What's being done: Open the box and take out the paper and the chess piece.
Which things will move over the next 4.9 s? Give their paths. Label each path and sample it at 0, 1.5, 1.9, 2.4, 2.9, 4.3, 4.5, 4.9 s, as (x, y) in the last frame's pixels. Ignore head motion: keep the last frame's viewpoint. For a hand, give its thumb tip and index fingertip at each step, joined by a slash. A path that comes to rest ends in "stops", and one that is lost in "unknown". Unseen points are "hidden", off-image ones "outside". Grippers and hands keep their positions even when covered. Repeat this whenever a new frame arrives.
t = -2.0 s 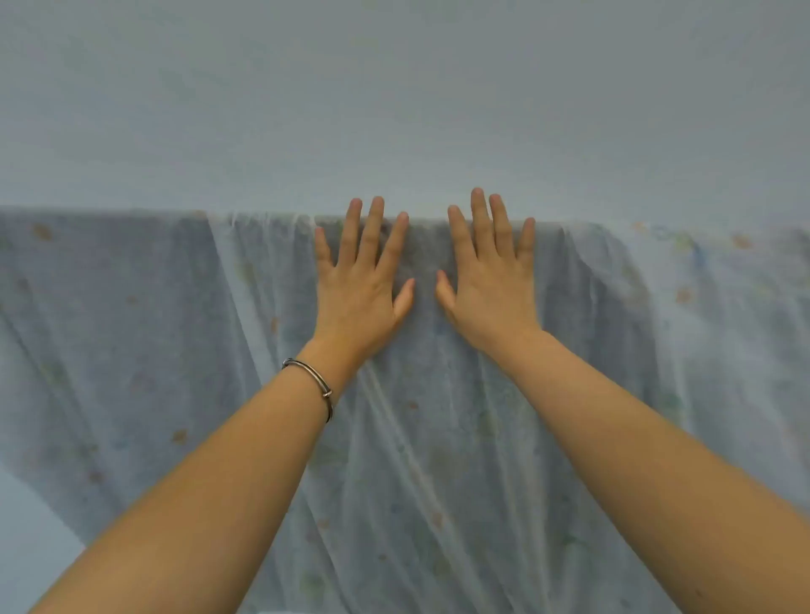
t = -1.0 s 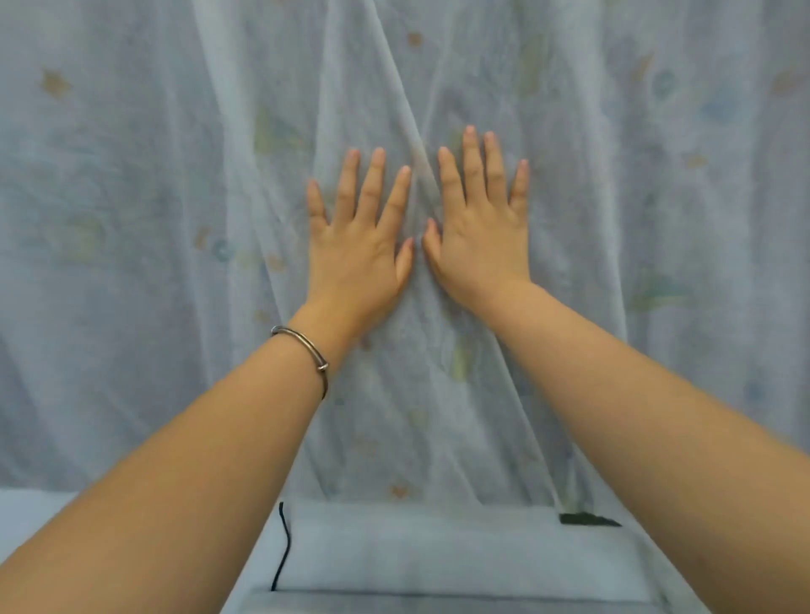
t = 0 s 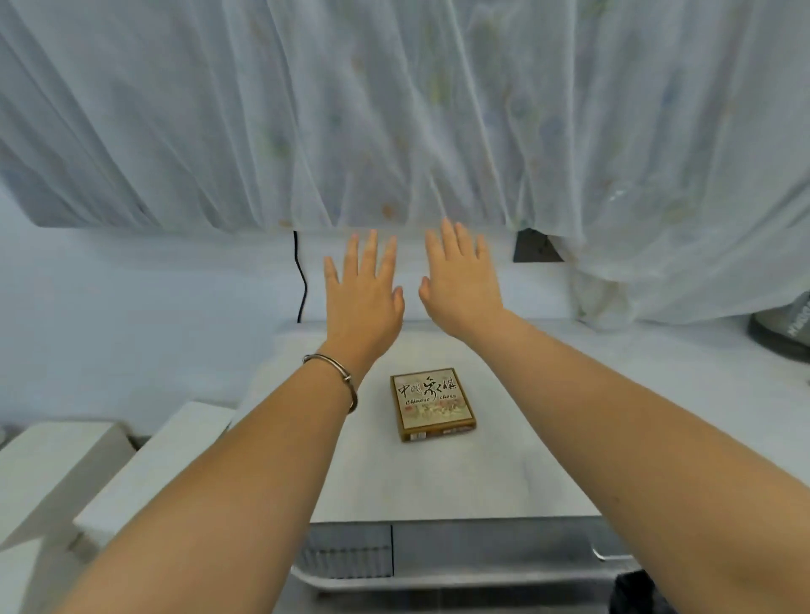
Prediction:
brown Chinese chess box lid: (432, 403) (422, 386) (412, 363) (414, 343) (489, 312) (507, 345) stops
folded white paper with red grid: hidden hidden hidden hidden hidden (402, 367) (405, 369) (409, 346)
left hand: (399, 283)/(388, 234) (412, 385)/(398, 369) (404, 369)/(389, 348) (407, 352)/(393, 321) (434, 361)/(426, 333) (382, 376)/(376, 375) (389, 379)/(381, 364) (394, 350)/(373, 326)
right hand: (425, 274)/(432, 224) (434, 385)/(443, 362) (423, 364)/(431, 338) (433, 345)/(450, 321) (501, 339)/(496, 331) (418, 367)/(427, 360) (421, 371)/(430, 366) (424, 341)/(420, 339)

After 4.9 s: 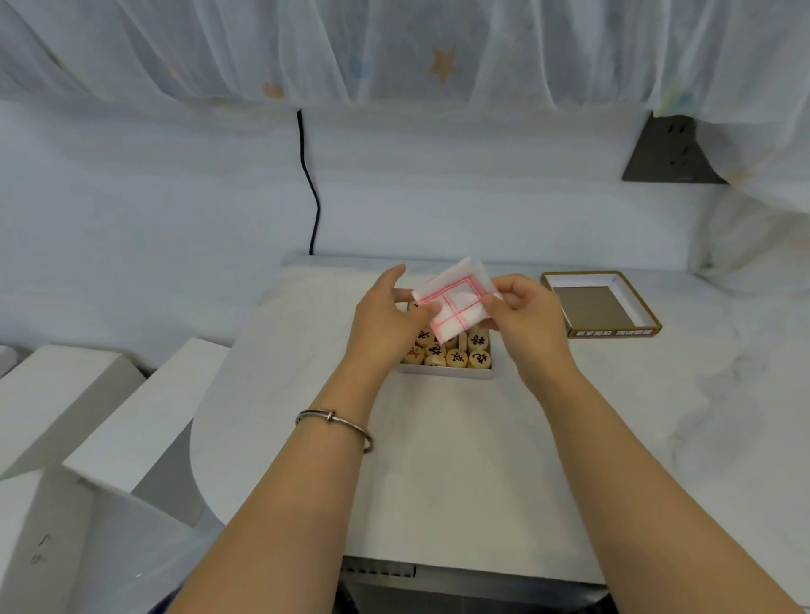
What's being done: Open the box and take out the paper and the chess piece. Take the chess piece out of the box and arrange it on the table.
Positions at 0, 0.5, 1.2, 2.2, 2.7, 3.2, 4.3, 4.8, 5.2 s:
white chess box tray: (447, 344) (438, 339) (459, 363) (471, 372) stops
folded white paper with red grid: (457, 299) (342, 305) stops
left hand: (434, 302)/(406, 265) (345, 317)/(325, 296) (416, 339)/(412, 311) (431, 340)/(429, 329) (435, 357)/(433, 341) (440, 358)/(439, 337) (428, 356)/(439, 364) (453, 371)/(465, 354) (451, 367)/(456, 350)
right hand: (481, 293)/(477, 290) (431, 351)/(467, 312) (467, 338)/(477, 310) (497, 349)/(495, 340) (479, 346)/(485, 335) (480, 350)/(485, 337) (500, 363)/(486, 361) (485, 359)/(476, 348) (474, 364)/(466, 351)

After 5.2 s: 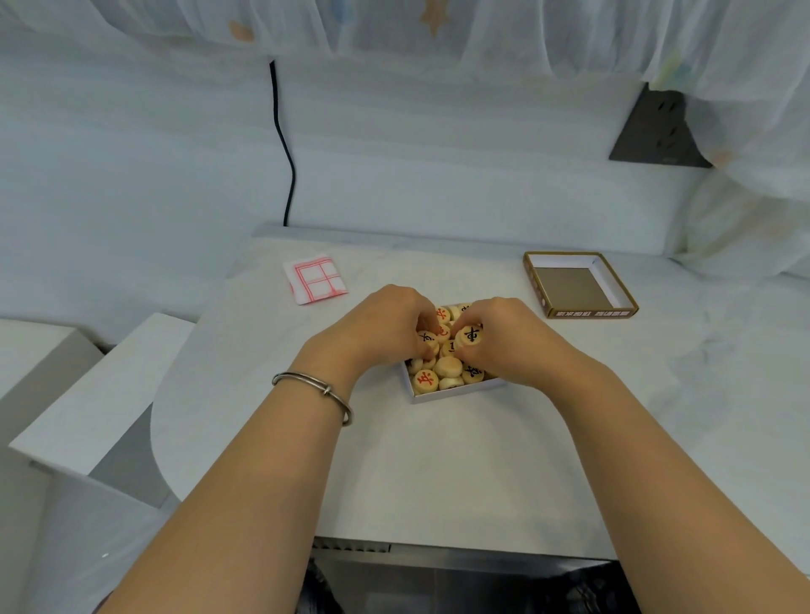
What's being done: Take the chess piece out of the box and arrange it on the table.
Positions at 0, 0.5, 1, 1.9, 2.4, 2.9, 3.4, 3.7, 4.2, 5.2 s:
round wooden piece, black character: hidden hidden (427, 271) (444, 279) stops
round wooden piece, black character: hidden hidden (489, 279) (508, 280) (480, 283) stops
round wooden piece, black character: hidden hidden hidden hidden hidden (503, 283) (466, 263) stops
left hand: (432, 345)/(437, 328) (429, 343)/(437, 331) (428, 268)/(428, 261) (438, 283)/(440, 268) (434, 273)/(439, 269) (426, 284)/(436, 270) (422, 287)/(429, 280) (410, 288)/(411, 286) (411, 297)/(419, 279) (426, 347)/(421, 345)
right hand: (456, 343)/(447, 329) (452, 343)/(439, 335) (490, 280)/(483, 275) (495, 293)/(497, 275) (491, 286)/(493, 260) (518, 285)/(523, 297) (512, 265)/(506, 247) (480, 268)/(469, 246) (486, 259)/(473, 245) (438, 351)/(444, 345)

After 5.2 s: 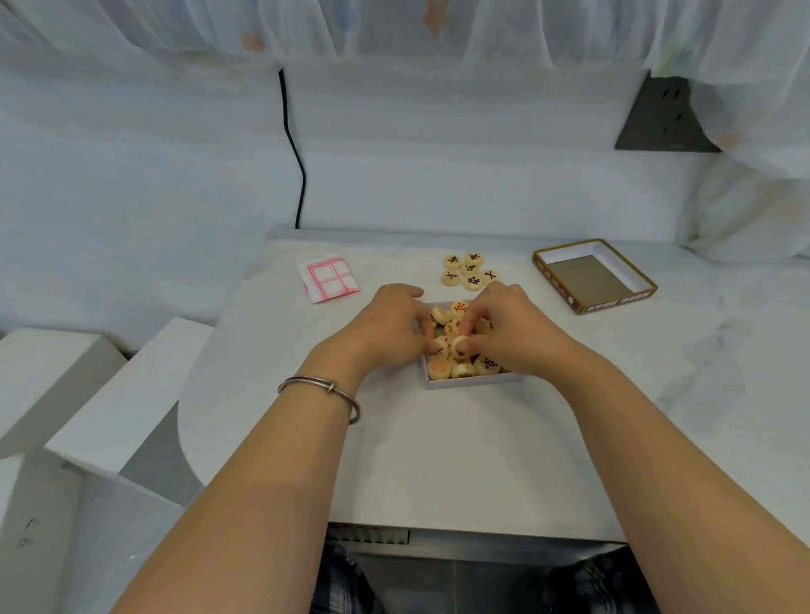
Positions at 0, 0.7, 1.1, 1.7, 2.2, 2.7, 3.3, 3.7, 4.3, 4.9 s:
round wooden piece, black character: hidden (438, 357) (439, 361) (435, 353) (408, 300) (426, 306) (427, 309) (427, 311) (442, 267) (440, 273)
round wooden piece, black character: hidden hidden hidden hidden hidden (475, 298) (464, 304) (485, 292) (512, 276) (508, 279)
left hand: (438, 340)/(433, 338) (440, 358)/(455, 343) (450, 373)/(446, 354) (447, 366)/(433, 356) (423, 304)/(416, 298) (433, 305)/(419, 303) (423, 313)/(415, 313) (423, 319)/(405, 317) (442, 281)/(428, 274) (452, 287)/(441, 276)
right hand: (450, 343)/(456, 337) (446, 312)/(455, 306) (458, 324)/(455, 309) (460, 323)/(450, 311) (438, 338)/(452, 330) (459, 303)/(472, 299) (462, 312)/(483, 310) (445, 318)/(456, 322) (502, 283)/(513, 291) (494, 282)/(492, 266)

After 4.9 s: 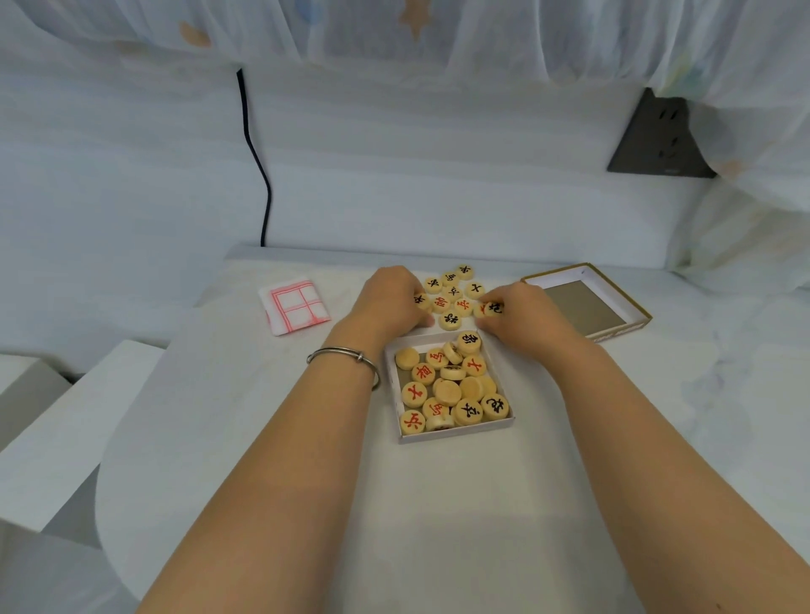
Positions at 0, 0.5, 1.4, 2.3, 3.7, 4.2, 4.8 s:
round wooden piece, black character: (420, 300) (403, 304) (421, 299) stops
round wooden piece, black character: (494, 308) (520, 321) hidden hidden hidden hidden hidden
round wooden piece, red character: hidden hidden hidden hidden (410, 367) (410, 352) (405, 336)
stack of round wooden chess pieces: hidden hidden hidden hidden (442, 342) (476, 343) (471, 344)
left hand: (434, 317)/(421, 302) (405, 312)/(404, 289) (401, 342)/(413, 323) (418, 345)/(418, 347) (412, 379)/(401, 364) (414, 351)/(407, 332) (412, 333)/(407, 321)
right hand: (479, 311)/(476, 293) (502, 331)/(514, 316) (474, 343)/(462, 323) (446, 333)/(449, 317) (437, 346)/(443, 347) (472, 341)/(464, 336) (466, 354)/(454, 335)

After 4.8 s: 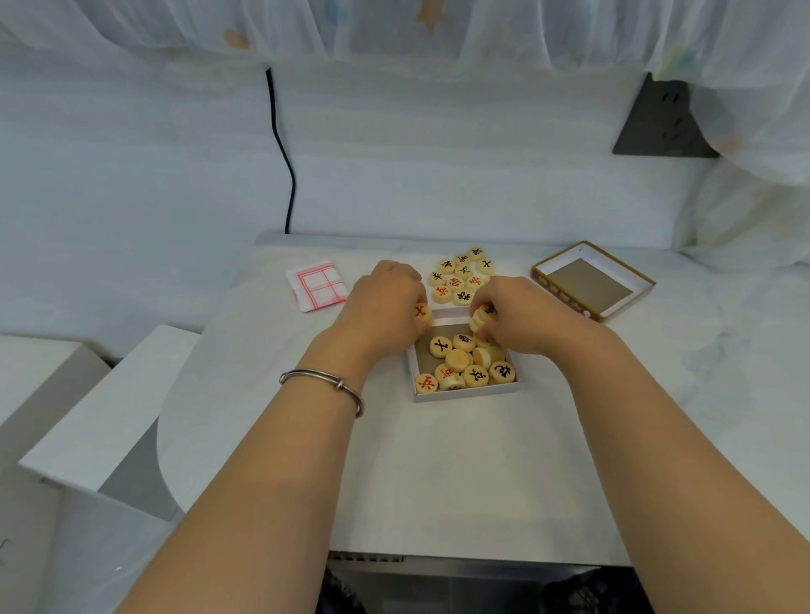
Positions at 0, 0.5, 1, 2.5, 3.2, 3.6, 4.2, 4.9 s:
round wooden piece, red character: (421, 310) (442, 336) (423, 293) (423, 285) hidden hidden hidden hidden
stack of round wooden chess pieces: (482, 318) (474, 325) (497, 289) (508, 304) hidden hidden hidden hidden
left hand: (428, 307)/(423, 297) (445, 342)/(437, 345) (439, 308)/(431, 303) (414, 299)/(412, 296) (417, 306)/(429, 281) (453, 359)/(457, 333) (433, 335)/(428, 349) (438, 337)/(425, 347)
right hand: (478, 327)/(467, 310) (463, 336)/(454, 320) (480, 302)/(476, 288) (496, 314)/(505, 297) (519, 309)/(513, 279) (472, 355)/(484, 362) (465, 339)/(467, 337) (473, 330)/(472, 324)

